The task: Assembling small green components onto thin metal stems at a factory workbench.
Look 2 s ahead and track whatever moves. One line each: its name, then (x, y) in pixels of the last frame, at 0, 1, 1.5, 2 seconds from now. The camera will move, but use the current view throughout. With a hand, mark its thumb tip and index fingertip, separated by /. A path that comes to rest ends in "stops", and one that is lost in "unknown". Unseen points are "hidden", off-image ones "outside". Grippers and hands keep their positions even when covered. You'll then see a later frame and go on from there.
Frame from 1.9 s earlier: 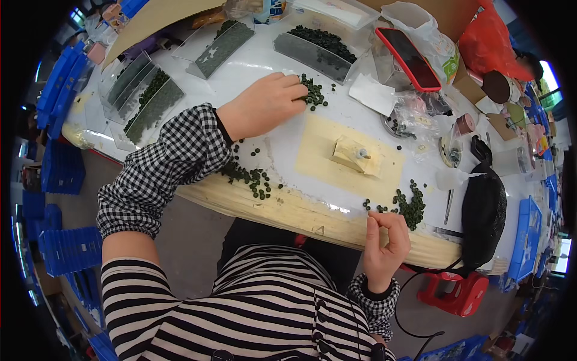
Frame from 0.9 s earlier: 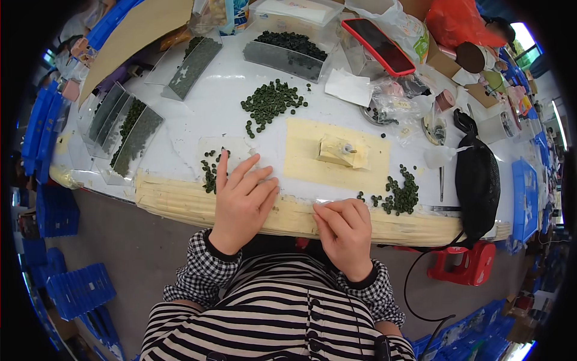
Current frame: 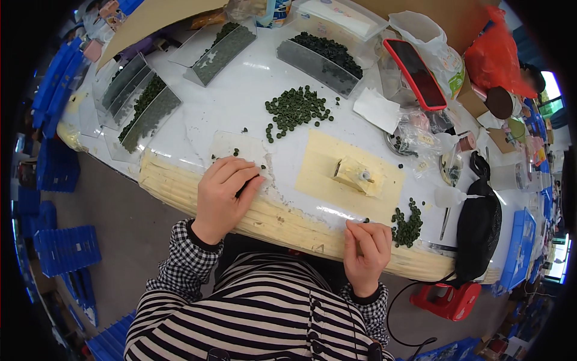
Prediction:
left hand: (254, 179)/(255, 172) (263, 190)/(258, 185) (249, 182)/(253, 169) (116, 111)/(116, 104)
right hand: (347, 231)/(351, 224) (349, 233)/(354, 227) (374, 231)/(380, 223) (365, 228)/(368, 221)

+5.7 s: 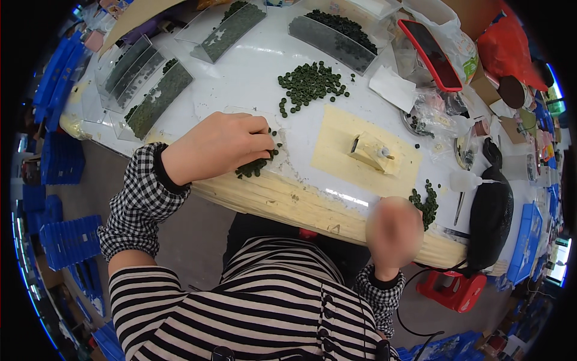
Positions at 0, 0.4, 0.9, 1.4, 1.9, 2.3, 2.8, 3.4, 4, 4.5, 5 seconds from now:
small clear plastic bag: (439, 144) (439, 144) (439, 144) (439, 144) (439, 144) (439, 144) (439, 144) (439, 144) (441, 138) (443, 144) (440, 162)
small green cap: hidden hidden hidden hidden hidden hidden hidden (308, 135) (295, 161) (303, 163) (305, 177)
left hand: (263, 154)/(263, 147) (271, 147)/(272, 140) (287, 111)/(287, 91) (329, 118)/(351, 111) (323, 88)/(339, 80) (339, 85)/(349, 82) (340, 83)/(346, 81) (298, 139)/(314, 115) (284, 157)/(298, 138) (294, 145)/(312, 145) (342, 188)/(362, 181)

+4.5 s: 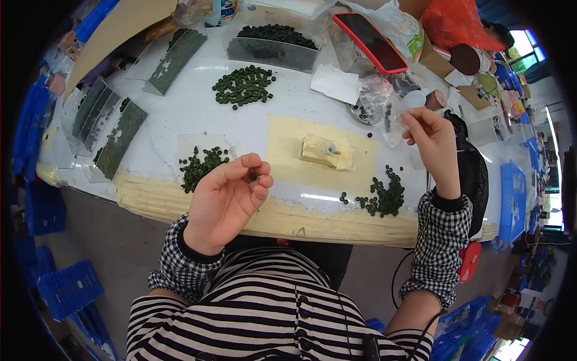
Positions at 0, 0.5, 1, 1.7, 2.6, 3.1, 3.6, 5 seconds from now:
small clear plastic bag: (394, 126) (391, 145) (393, 131) stops
small green cap: (253, 176) (258, 189) (263, 200) hidden hidden (310, 196) stops
small green disc: hidden hidden hidden (354, 200) (358, 193) (323, 202) (325, 201) (317, 198)
left hand: (242, 160)/(259, 157) (294, 192)/(315, 181) (259, 176)/(283, 175) (275, 196)/(293, 195) (290, 197)/(304, 187) (300, 197)/(315, 187) (299, 201)/(313, 193) (306, 207)/(310, 190)
right hand: (405, 117)/(401, 117) (412, 134)/(401, 134) (428, 152)/(429, 144) (359, 203)/(362, 199) (362, 198)/(365, 194) (325, 209)/(327, 199) (324, 209)/(325, 198) (315, 211)/(318, 197)

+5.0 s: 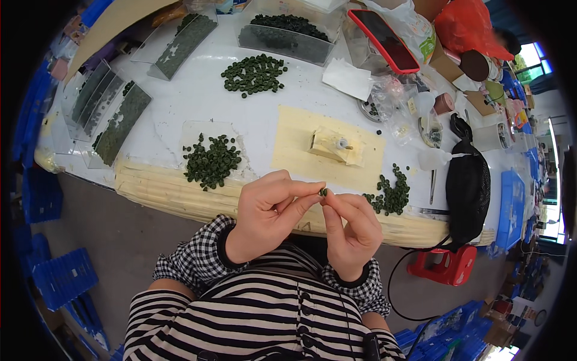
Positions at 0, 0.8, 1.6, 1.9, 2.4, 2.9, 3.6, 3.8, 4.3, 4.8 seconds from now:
small green cap: (321, 192) (331, 197) (328, 196) (328, 197) (329, 196) (328, 192) (317, 180) (321, 185) (320, 183) (313, 173)
small green disc: (325, 192) (334, 196) (331, 196) (331, 197) (331, 196) (329, 192) (318, 180) (322, 185) (321, 183) (314, 173)
thin applicator stick: (348, 147) (348, 147) (348, 147) (348, 147) (348, 147) (348, 147) (353, 175) (345, 184) (344, 181) (352, 143)
left hand: (314, 201)/(320, 184) (325, 206)/(332, 191) (320, 202)/(326, 189) (320, 202)/(329, 190) (320, 201)/(329, 188) (318, 197)/(326, 185) (308, 183)/(320, 179) (313, 185)/(325, 180) (311, 185)/(324, 180) (308, 182)/(313, 169)
right hand: (322, 206)/(328, 191) (331, 212)/(337, 195) (330, 209)/(335, 192) (328, 212)/(333, 196) (330, 211)/(331, 196) (328, 208)/(333, 190) (363, 176)/(370, 170) (364, 177)/(357, 174) (359, 178)/(354, 174) (361, 144)/(369, 141)

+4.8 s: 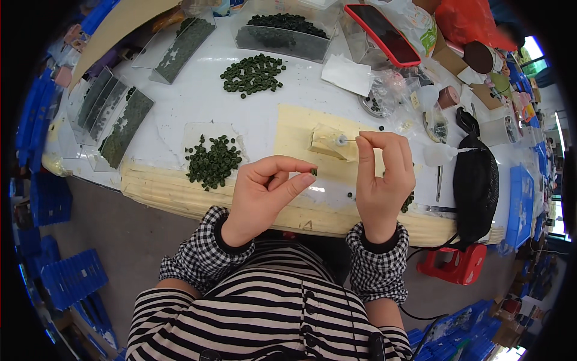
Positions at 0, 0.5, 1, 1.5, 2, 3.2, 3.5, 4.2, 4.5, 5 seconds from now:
small green cap: (314, 171) (316, 177) (311, 196) (310, 199) (293, 170) (288, 166) stops
small green disc: (315, 171) (317, 177) (311, 196) (310, 199) (293, 170) (288, 166) stops
small green cap: hidden hidden hidden hidden hidden hidden (309, 182) (310, 179) (317, 189) (322, 191)
small green disc: (350, 194) (350, 194) (350, 194) (350, 194) (350, 194) (350, 194) (350, 194) (344, 195) (333, 192) (326, 190)
left hand: (308, 180)/(313, 167) (312, 187)/(312, 168) (307, 199)/(315, 185) (306, 203)/(312, 189) (288, 174)/(294, 155) (297, 171)/(315, 170) (298, 177)/(317, 166) (297, 179)/(311, 167) (306, 193)/(316, 181) (312, 202)/(316, 187)
right hand: (361, 141)/(369, 137) (325, 191)/(326, 180) (345, 196)/(349, 184) (355, 194)/(357, 186) (363, 189)/(365, 182) (359, 157)/(365, 147) (352, 146)/(358, 137) (347, 199)/(351, 196) (332, 196)/(336, 190) (325, 196)/(328, 188)

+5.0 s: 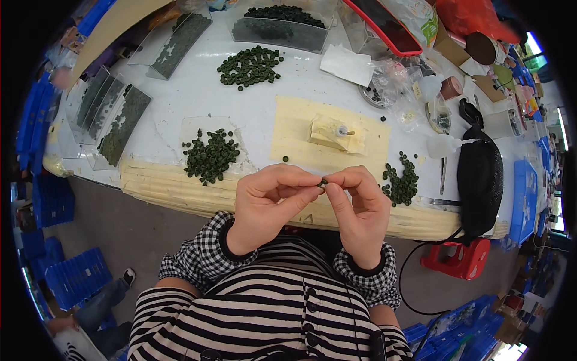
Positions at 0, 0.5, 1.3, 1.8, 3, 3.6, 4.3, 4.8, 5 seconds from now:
small green cap: (322, 183) (322, 182) (322, 180) (321, 181) (325, 185) (323, 187) (325, 188) (323, 181) (314, 166)
small green disc: (325, 181) (324, 180) (323, 180) (322, 181) (326, 184) (324, 186) (325, 187) (324, 180) (315, 165)
left hand: (311, 195)/(315, 180) (312, 192)/(317, 178) (311, 187)/(317, 175) (312, 187)/(320, 174) (311, 188)/(320, 177) (313, 194)/(319, 183) (314, 194)/(321, 184) (312, 187)/(320, 176) (301, 166)/(312, 160)
right hand: (325, 188)/(328, 180) (327, 185)/(331, 181) (328, 196)/(326, 180) (327, 201)/(327, 179) (325, 206)/(327, 184) (323, 209)/(323, 187) (322, 209)/(323, 190) (327, 200)/(331, 181) (359, 157)/(366, 142)

